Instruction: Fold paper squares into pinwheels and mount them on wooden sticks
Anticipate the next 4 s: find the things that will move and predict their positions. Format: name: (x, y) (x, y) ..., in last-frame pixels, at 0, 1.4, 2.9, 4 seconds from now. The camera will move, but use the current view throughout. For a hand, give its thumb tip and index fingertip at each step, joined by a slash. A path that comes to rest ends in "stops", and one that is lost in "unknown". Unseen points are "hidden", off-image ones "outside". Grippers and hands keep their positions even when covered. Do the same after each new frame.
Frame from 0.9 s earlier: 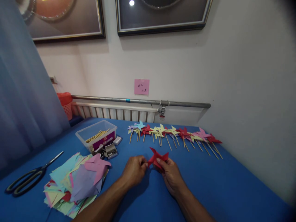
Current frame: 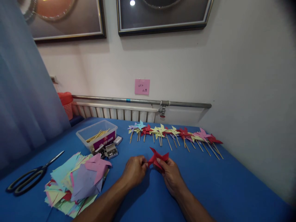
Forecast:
red paper pinwheel on a stick: (158, 159) (158, 159) (163, 147) (151, 129)
left hand: (146, 163)/(147, 167) (147, 164)/(149, 168) (138, 162)/(139, 165) (152, 143)/(151, 144)
right hand: (156, 157)/(157, 156) (156, 156)/(158, 156) (169, 150)/(170, 152) (162, 153)/(160, 155)

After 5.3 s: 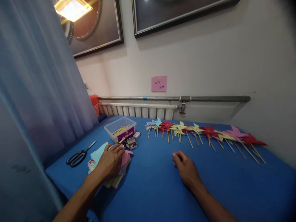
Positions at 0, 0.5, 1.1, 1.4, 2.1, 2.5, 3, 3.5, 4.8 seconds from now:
pink pinwheel paper: (125, 158) (122, 136) (166, 154) (168, 155) (168, 157) (172, 156) (171, 157) (170, 155) (170, 159)
left hand: (118, 158)/(126, 153) (120, 137)/(123, 135) (166, 149)/(160, 153) (165, 149)/(161, 152) (166, 150)/(161, 154) (167, 157)/(165, 151) (167, 151)/(162, 155) (168, 151)/(163, 154) (167, 149)/(162, 153)
right hand: (173, 153)/(173, 159) (172, 152)/(172, 159) (174, 150)/(168, 150) (171, 151)/(170, 151) (172, 151)/(170, 151) (174, 150)/(174, 149) (171, 152)/(172, 149) (172, 151)/(170, 149) (168, 154)/(168, 152)

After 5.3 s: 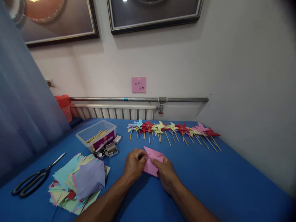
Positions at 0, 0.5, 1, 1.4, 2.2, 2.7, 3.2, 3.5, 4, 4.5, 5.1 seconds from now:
pink pinwheel paper: (153, 161) (154, 159) (151, 161) (149, 160) (148, 160) (151, 163) (150, 163) (150, 163) (145, 156) (148, 157) (148, 160)
left hand: (146, 156)/(148, 158) (149, 156)/(151, 159) (151, 157)/(146, 158) (149, 154)/(143, 158) (149, 156)/(144, 160) (149, 160)/(145, 162) (151, 155)/(144, 161) (152, 157)/(146, 162) (144, 152)/(142, 154) (148, 155)/(144, 158) (150, 155)/(144, 159)
right hand: (149, 157)/(150, 153) (151, 156)/(151, 152) (149, 158)/(151, 154) (147, 157)/(145, 156) (154, 151)/(148, 152) (150, 155)/(152, 155) (149, 156)/(152, 158) (149, 157)/(152, 158) (149, 156)/(146, 153) (147, 156)/(146, 154) (147, 157)/(146, 155)

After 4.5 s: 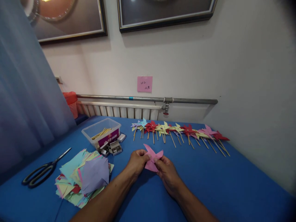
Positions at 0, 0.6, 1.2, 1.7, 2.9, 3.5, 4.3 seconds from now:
pink pinwheel paper: (153, 158) (153, 161) (147, 156) (149, 156) (152, 157) (155, 158) (159, 155)
left hand: (152, 155)/(148, 158) (155, 156)/(148, 159) (148, 152)/(144, 153) (150, 158)/(148, 157) (152, 157)/(148, 158) (152, 154)/(148, 158) (147, 153)/(149, 154)
right hand: (152, 156)/(150, 155) (151, 158)/(150, 156) (149, 166)/(150, 154) (151, 158)/(155, 163) (155, 155)/(157, 150) (154, 157)/(153, 157) (157, 154)/(157, 153)

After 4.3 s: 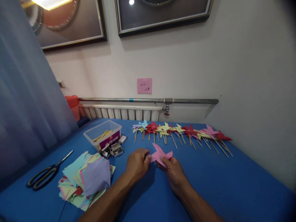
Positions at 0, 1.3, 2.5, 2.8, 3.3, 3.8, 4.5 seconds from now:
left hand: (148, 154)/(150, 155) (117, 148)/(118, 149) (133, 157)/(135, 158) (132, 158)/(134, 158) (140, 155)/(143, 156) (153, 160)/(156, 161) (154, 160)/(153, 161)

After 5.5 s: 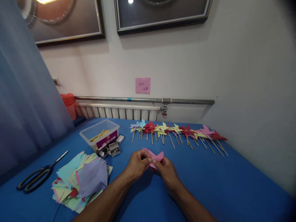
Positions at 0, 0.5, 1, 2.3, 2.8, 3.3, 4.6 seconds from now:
left hand: (152, 159)/(149, 160) (153, 158)/(149, 160) (152, 159)/(151, 160) (153, 158)/(148, 145) (146, 150)/(142, 143) (108, 129)/(107, 132) (104, 127)/(104, 127)

